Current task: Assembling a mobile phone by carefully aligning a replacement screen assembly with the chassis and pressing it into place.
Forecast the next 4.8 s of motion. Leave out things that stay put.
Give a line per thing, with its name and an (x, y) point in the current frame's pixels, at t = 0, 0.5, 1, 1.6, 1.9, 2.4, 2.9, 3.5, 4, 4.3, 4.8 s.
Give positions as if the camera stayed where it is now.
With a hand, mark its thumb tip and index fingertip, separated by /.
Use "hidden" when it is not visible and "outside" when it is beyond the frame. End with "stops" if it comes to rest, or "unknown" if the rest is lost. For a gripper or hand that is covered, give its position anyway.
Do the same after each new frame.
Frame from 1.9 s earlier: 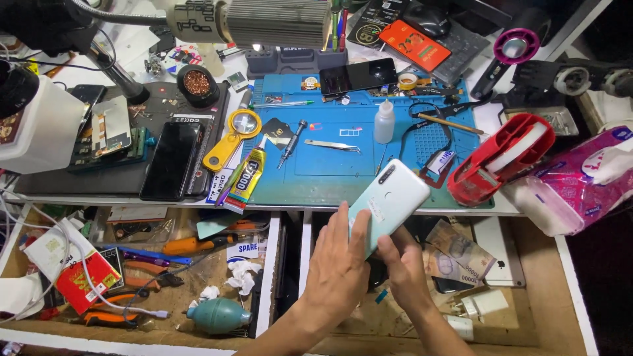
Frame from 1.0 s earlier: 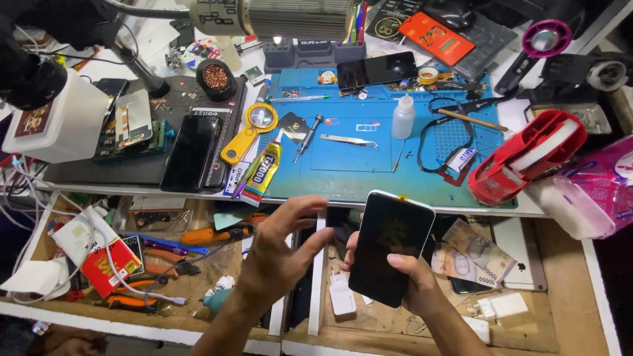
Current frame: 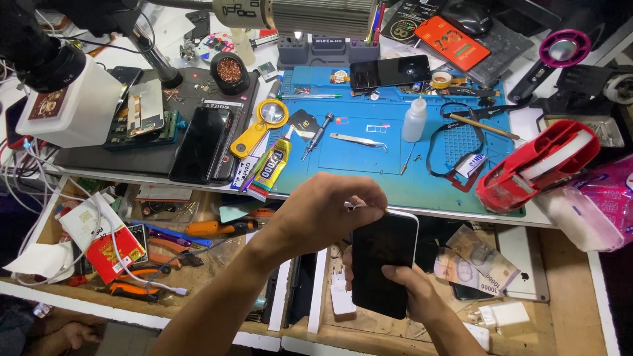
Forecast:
mint-white smartphone with black replacement screen: (384, 263) (383, 262) (382, 262) (386, 260) (388, 257) (387, 254) (384, 258) (380, 257) (377, 254) stops
left hand: (379, 213)/(377, 216) (376, 211)/(374, 211) (375, 211)/(372, 212) (356, 218)/(362, 182) (352, 223)/(363, 199) (348, 226)/(359, 199) (352, 235)/(357, 213) (345, 228)/(348, 211) (337, 223)/(340, 206) stops
right hand: (384, 268)/(352, 258) (420, 241)/(350, 248) (417, 240)/(350, 244) (420, 245)/(353, 246) (424, 243)/(360, 229) (420, 239)/(359, 228) (418, 236)/(354, 239) (406, 234)/(353, 232) (402, 230)/(352, 230) (412, 231)/(350, 240) (401, 229)/(367, 218)

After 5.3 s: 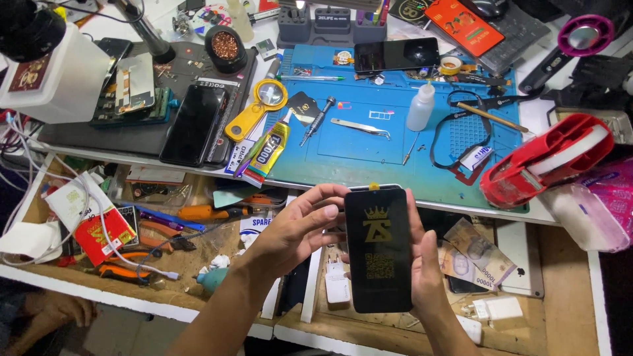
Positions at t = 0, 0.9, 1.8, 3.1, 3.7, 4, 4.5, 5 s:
mint-white smartphone with black replacement screen: (379, 249) (400, 245) (400, 249) (390, 250) (392, 247) (387, 248) (379, 249) (372, 247)
left hand: (336, 212)/(348, 195) (363, 244)/(347, 258) (356, 247)/(357, 260) (360, 232)/(339, 260) (347, 237)/(347, 259) (347, 245)/(354, 218) (364, 242)/(370, 225) (355, 238)/(360, 215)
right hand: (431, 231)/(405, 191) (454, 237)/(428, 201) (452, 234)/(415, 200) (440, 248)/(414, 202) (443, 249)/(421, 204) (438, 244)/(406, 207) (419, 236)/(400, 190) (397, 221)/(371, 214)

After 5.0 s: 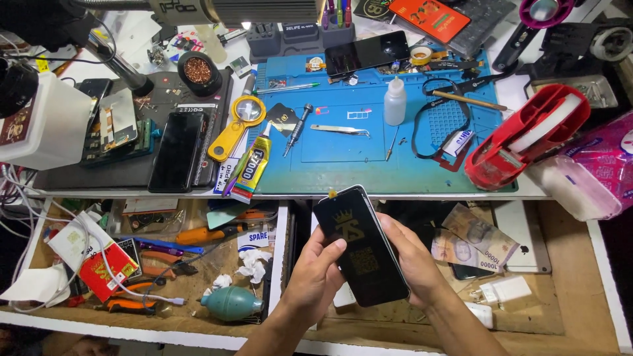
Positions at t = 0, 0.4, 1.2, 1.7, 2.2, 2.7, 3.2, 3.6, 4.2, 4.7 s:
mint-white smartphone with black replacement screen: (362, 246) (364, 247) (367, 239) (366, 239) (366, 236) (390, 229) (381, 232) (379, 231) (364, 240) (364, 241)
left hand: (342, 240)/(347, 216) (346, 238)/(349, 211) (346, 228)/(358, 206) (345, 228)/(358, 207) (344, 222)/(360, 204) (324, 224)/(327, 206) (350, 235)/(339, 264) (339, 233)/(339, 253) (353, 232)/(365, 214) (354, 234)/(365, 216)
right hand: (382, 217)/(358, 214) (382, 219)/(360, 212) (394, 217)/(372, 201) (397, 216)/(372, 200) (414, 219)/(388, 187) (437, 219)/(407, 194) (434, 225)/(400, 192) (434, 225)/(397, 193) (406, 217)/(391, 184) (389, 218)/(361, 206)

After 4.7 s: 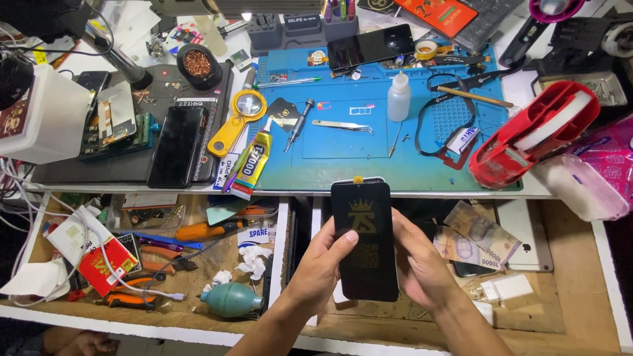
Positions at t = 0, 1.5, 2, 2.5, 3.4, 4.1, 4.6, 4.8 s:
mint-white smartphone with black replacement screen: (365, 239) (365, 243) (365, 243) (364, 241) (365, 242) (372, 245) (395, 214) (398, 223)
left hand: (355, 233)/(367, 213) (355, 237)/(368, 216) (355, 238)/(367, 216) (351, 239)/(360, 220) (353, 241)/(359, 217) (354, 242)/(363, 227) (368, 203)/(373, 207) (344, 206)/(339, 201)
right hand: (391, 217)/(362, 203) (395, 227)/(373, 205) (394, 227)/(371, 204) (396, 225)/(369, 205) (394, 227)/(371, 206) (431, 234)/(407, 194) (439, 215)/(405, 196) (432, 213)/(409, 194)

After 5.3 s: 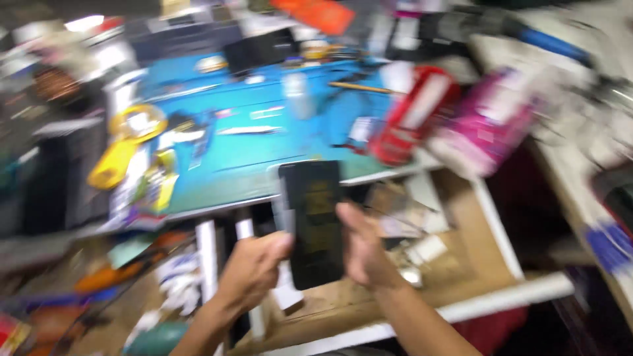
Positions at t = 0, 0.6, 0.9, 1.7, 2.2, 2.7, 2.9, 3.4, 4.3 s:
mint-white smartphone with black replacement screen: (314, 223) (302, 221) (302, 223) (317, 213) (317, 210) (319, 214) (322, 212) (313, 225) (306, 237)
left hand: (287, 238)/(271, 263) (268, 228)/(278, 219) (279, 216)/(288, 230) (285, 261)/(277, 288) (287, 279)/(272, 301) (289, 279)/(279, 308) (268, 267)/(270, 294) (274, 240)/(263, 272) (231, 176)/(258, 199)
right hand: (340, 209)/(315, 202) (333, 203)/(310, 194) (326, 206)/(307, 202) (345, 200)/(315, 199) (345, 199)/(316, 192) (344, 201)/(317, 193) (346, 203)/(321, 192) (344, 208)/(321, 201) (336, 215)/(318, 216)

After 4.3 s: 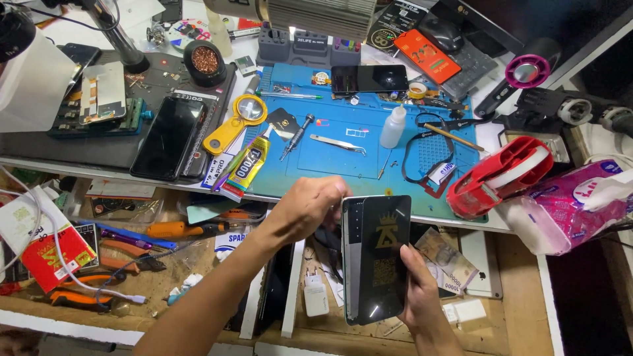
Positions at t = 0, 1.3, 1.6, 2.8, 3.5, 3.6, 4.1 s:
mint-white smartphone with black replacement screen: (376, 259) (358, 243) (350, 222) (358, 220) (366, 219) (368, 220) (350, 203)
left hand: (340, 183)/(347, 210) (353, 228)/(353, 235) (341, 208)/(353, 209) (351, 205)/(357, 206) (356, 203)/(371, 209) (357, 201)/(371, 209) (331, 185)/(353, 186)
right hand: (404, 248)/(384, 244) (408, 245)/(402, 203) (398, 247)/(376, 210) (420, 252)/(394, 208) (418, 248)/(390, 211) (418, 250)/(394, 210) (413, 247)/(382, 246)

